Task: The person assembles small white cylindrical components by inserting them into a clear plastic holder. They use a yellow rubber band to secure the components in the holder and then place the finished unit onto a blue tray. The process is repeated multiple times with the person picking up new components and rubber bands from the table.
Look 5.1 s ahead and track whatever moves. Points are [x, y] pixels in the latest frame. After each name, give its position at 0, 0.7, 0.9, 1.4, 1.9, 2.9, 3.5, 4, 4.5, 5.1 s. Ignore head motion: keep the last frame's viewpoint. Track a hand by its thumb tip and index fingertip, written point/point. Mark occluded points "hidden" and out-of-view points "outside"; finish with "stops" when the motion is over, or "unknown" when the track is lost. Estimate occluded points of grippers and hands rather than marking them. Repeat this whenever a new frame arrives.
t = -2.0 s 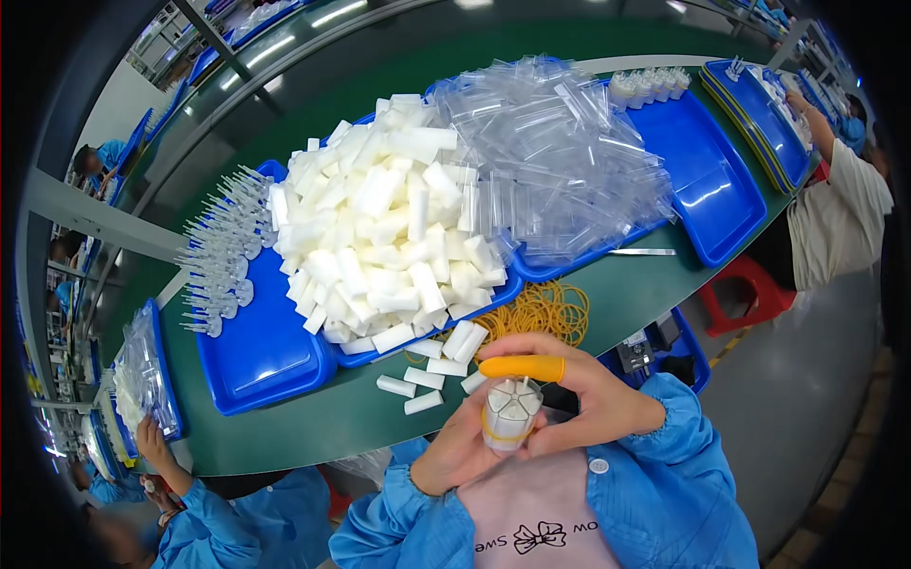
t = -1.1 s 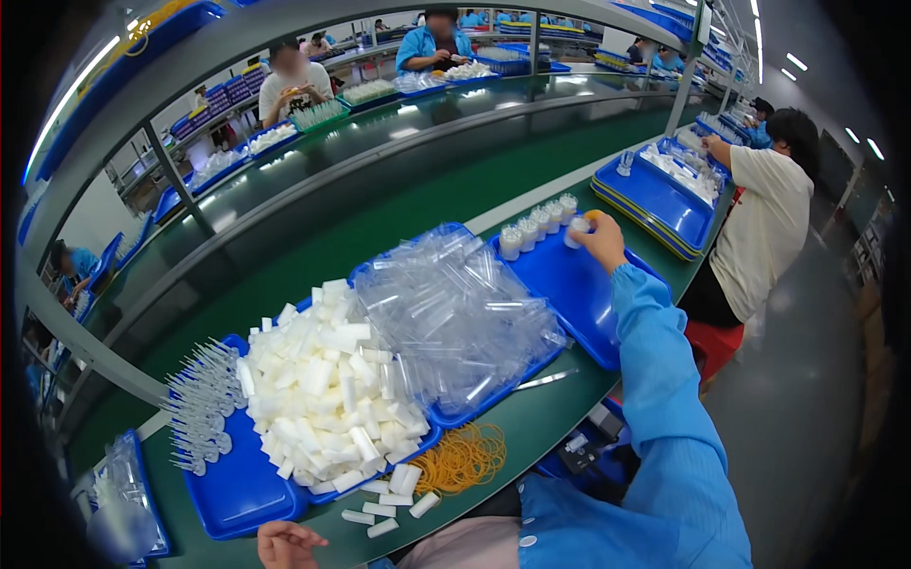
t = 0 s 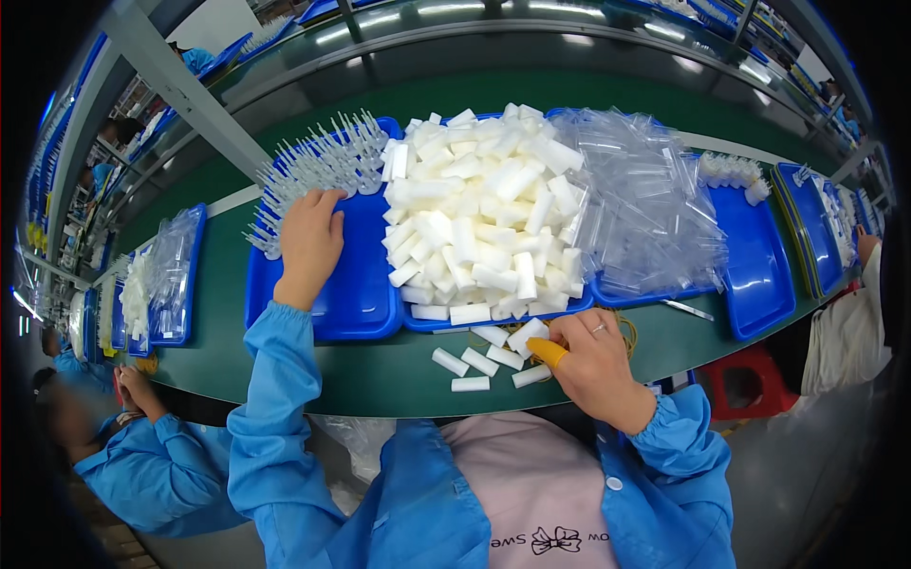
clear pronged plastic holder: hidden [316, 212] [370, 301] [533, 422] [534, 422] [470, 373] [506, 396] [529, 406] [534, 405] [524, 413]
white foam piece: hidden [547, 346] [598, 334] [590, 358] [576, 382] [481, 368] [518, 395] [542, 410] hidden hidden
white foam piece: [531, 376] [531, 376] [531, 376] [531, 376] [531, 376] [526, 376] [584, 347] [565, 366] [558, 387] [533, 414]
left hand: [340, 215]/[343, 198] [323, 230]/[321, 219] [368, 339]/[353, 323] [506, 459]/[512, 434] [512, 454]/[518, 430] [465, 406]/[447, 385] [480, 423]/[480, 404] [506, 431]/[518, 423] [507, 435]/[522, 430] [507, 436]/[492, 401]
right hand: [554, 361]/[542, 346] [564, 351]/[559, 334] [596, 345]/[602, 326] [608, 346]/[593, 327] [588, 369]/[582, 350] [541, 387]/[542, 370] [600, 330]/[583, 325] [583, 352]/[573, 328] [575, 367]/[572, 347] [551, 410]/[556, 349]

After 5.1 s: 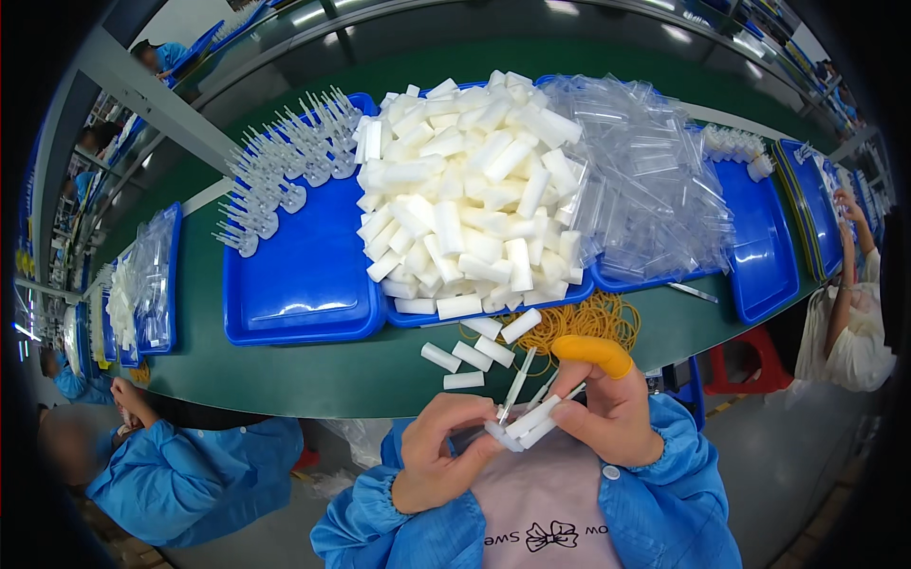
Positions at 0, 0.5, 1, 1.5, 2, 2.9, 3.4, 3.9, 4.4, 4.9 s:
clear pronged plastic holder: [522, 415] [488, 389] [444, 368] [512, 411] [521, 417] [416, 368] [454, 394] [509, 428] [507, 428] [431, 383]
white foam piece: [521, 324] [521, 324] [538, 328] [562, 344] [568, 357] hidden hidden hidden hidden hidden
white foam piece: [494, 351] [494, 351] [494, 351] [494, 351] [494, 351] [488, 347] [536, 343] [554, 362] [523, 428] hidden
left hand: [505, 440]/[487, 404] [471, 415]/[448, 383] [424, 399]/[417, 380] [486, 438]/[492, 428] [490, 446]/[508, 437] [395, 398]/[390, 377] [425, 423]/[425, 406] [472, 458]/[491, 445] [484, 450]/[498, 437] [407, 415]/[399, 397]
right hand: [552, 414]/[555, 349] [534, 375]/[530, 322] [558, 332]/[555, 313] [579, 327]/[566, 315] [571, 351]/[575, 323] [510, 377]/[507, 354] [546, 351]/[546, 336] [572, 358]/[559, 326] [536, 425]/[525, 398] [505, 395]/[495, 358]

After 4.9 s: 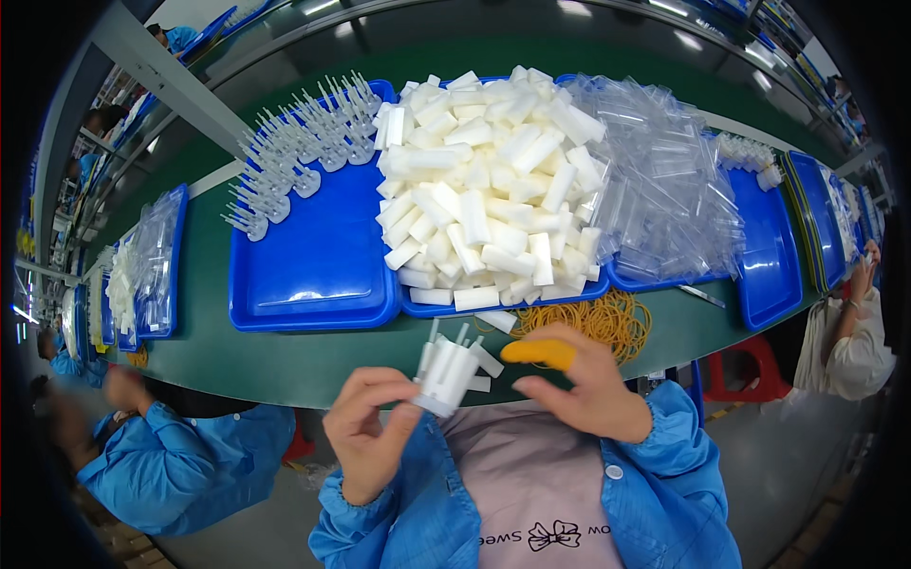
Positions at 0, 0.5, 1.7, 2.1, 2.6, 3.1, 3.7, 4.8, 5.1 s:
clear pronged plastic holder: [447, 376] [418, 377] [519, 426] [529, 416] [464, 370] [440, 363] [491, 377] [561, 391] [549, 382]
white foam piece: [477, 384] [499, 381] [531, 429] hidden hidden hidden hidden hidden hidden
clear plastic sleeve: hidden hidden hidden hidden hidden hidden [704, 286] [614, 369] [589, 376]
left hand: [421, 407]/[414, 389] [400, 413]/[391, 398] [491, 464]/[502, 458] [512, 457]/[492, 392] [455, 409]/[423, 340] [428, 398]/[404, 331] [480, 410]/[449, 344] [554, 437]/[548, 388] [543, 423]/[523, 366]
right hand: [521, 390]/[513, 352] [514, 389]/[514, 366] [551, 421]/[540, 399] [558, 416]/[551, 393] [572, 364]/[575, 342] [685, 300]/[693, 282] [683, 301]/[704, 280] [587, 384]/[637, 344] [588, 378]/[614, 343]

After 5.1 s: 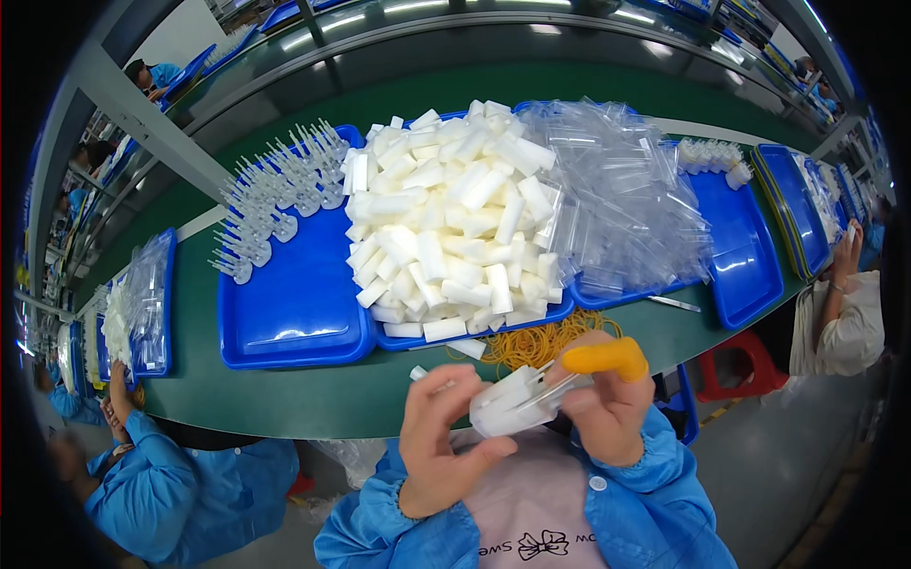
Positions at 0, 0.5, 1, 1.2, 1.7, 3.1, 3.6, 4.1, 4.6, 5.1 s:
clear pronged plastic holder: [512, 403] [496, 388] [511, 410] [518, 424] [501, 395] [531, 412] [528, 395] [533, 416] [511, 390] [508, 390]
clear plastic sleeve: [548, 394] [532, 392] [541, 414] [529, 429] [511, 413] hidden hidden hidden hidden hidden
clear plastic sleeve: hidden hidden hidden hidden hidden [586, 397] [581, 399] [550, 429] [526, 405] [523, 405]
left hand: [512, 441]/[486, 389] [491, 424]/[465, 373] [496, 449]/[475, 401] [501, 462]/[482, 414] [477, 429]/[466, 380] [528, 462]/[520, 415] [515, 435]/[495, 388] [514, 455]/[500, 406] [492, 429]/[476, 385] [486, 426]/[470, 384]
right hand: [548, 397]/[569, 362] [574, 389]/[581, 357] [569, 419]/[579, 397] [553, 435]/[563, 410] [603, 325]/[623, 292] [597, 413]/[623, 362] [605, 401]/[616, 366] [575, 431]/[586, 411] [585, 363]/[592, 324] [590, 274]/[590, 227]

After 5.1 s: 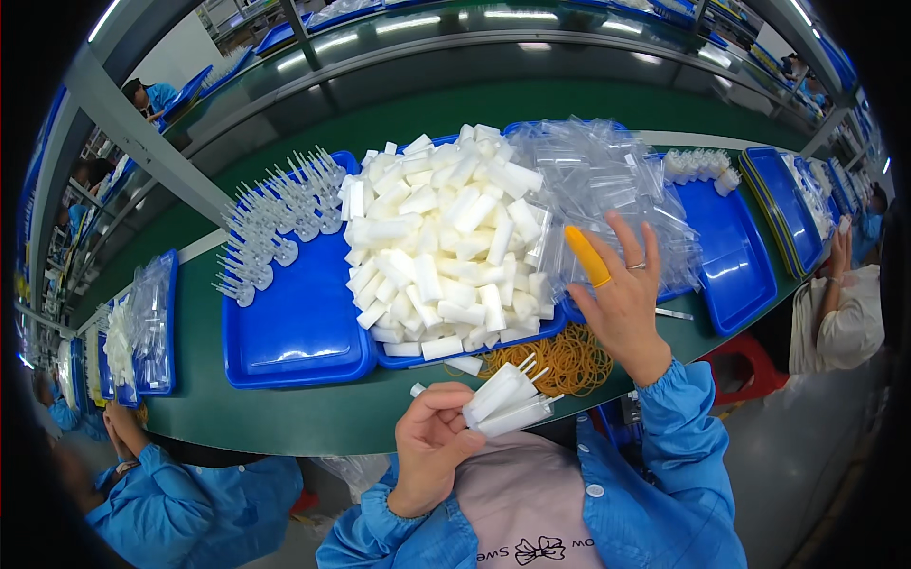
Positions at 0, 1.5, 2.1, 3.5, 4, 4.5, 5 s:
clear pronged plastic holder: [504, 403] [525, 409] [537, 404] [536, 403] [521, 398] [486, 381] [517, 391]
clear plastic sleeve: hidden [594, 366] [583, 372] [558, 407] [536, 413] hidden hidden
left hand: [483, 437]/[467, 398] [518, 452]/[493, 425] [529, 447]/[519, 398] [517, 438]/[499, 396] [504, 434]/[482, 390] [457, 412]/[448, 373] [509, 437]/[479, 404]
right hand: [581, 289]/[578, 244] [624, 344]/[619, 321] [604, 362]/[602, 335] [582, 399]/[597, 370] [563, 411]/[565, 386] [605, 261]/[606, 222] [595, 327]/[605, 294]

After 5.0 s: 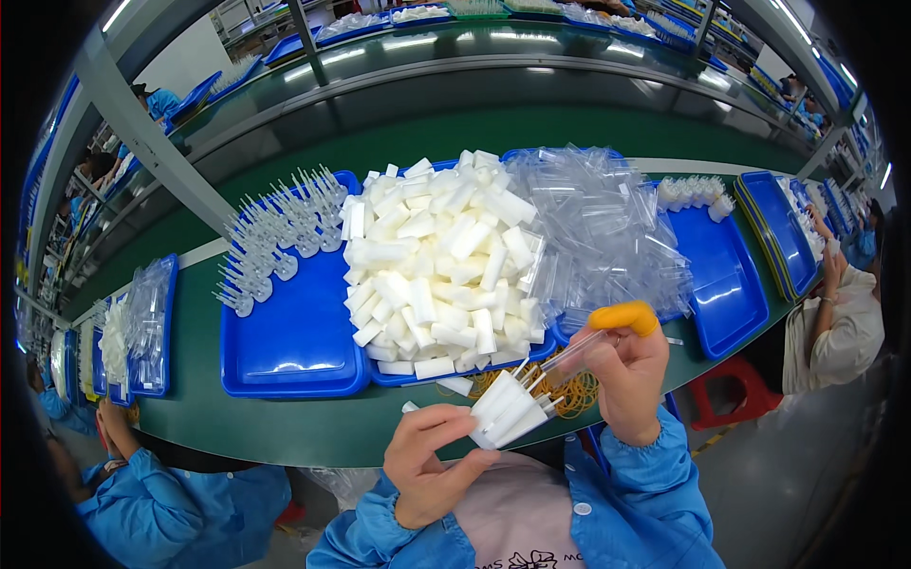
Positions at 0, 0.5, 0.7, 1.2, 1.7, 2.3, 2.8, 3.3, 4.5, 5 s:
clear pronged plastic holder: [505, 411] [508, 408] [515, 414] [524, 423] [504, 411] [507, 424] [483, 406] [499, 409] [524, 417] [531, 419]
clear plastic sleeve: [575, 357] [559, 378] [559, 378] [551, 404] [544, 408] [517, 435] [495, 420] hidden hidden hidden
clear plastic sleeve: hidden hidden hidden hidden hidden hidden hidden [594, 359] [577, 389] [578, 396]
left hand: [496, 455]/[468, 422] [502, 449]/[480, 399] [513, 458]/[498, 405] [523, 462]/[505, 420] [493, 445]/[474, 390] [496, 462]/[474, 417] [465, 442]/[443, 399] [490, 449]/[460, 411] [513, 461]/[511, 415] [516, 465]/[530, 425]
right hand: [582, 352]/[592, 320] [566, 381]/[582, 347] [566, 382]/[577, 349] [566, 398]/[574, 367] [572, 403]/[579, 379] [545, 431]/[546, 409] [567, 292]/[579, 265] [605, 351]/[627, 295] [584, 393]/[603, 343] [583, 399]/[596, 360]

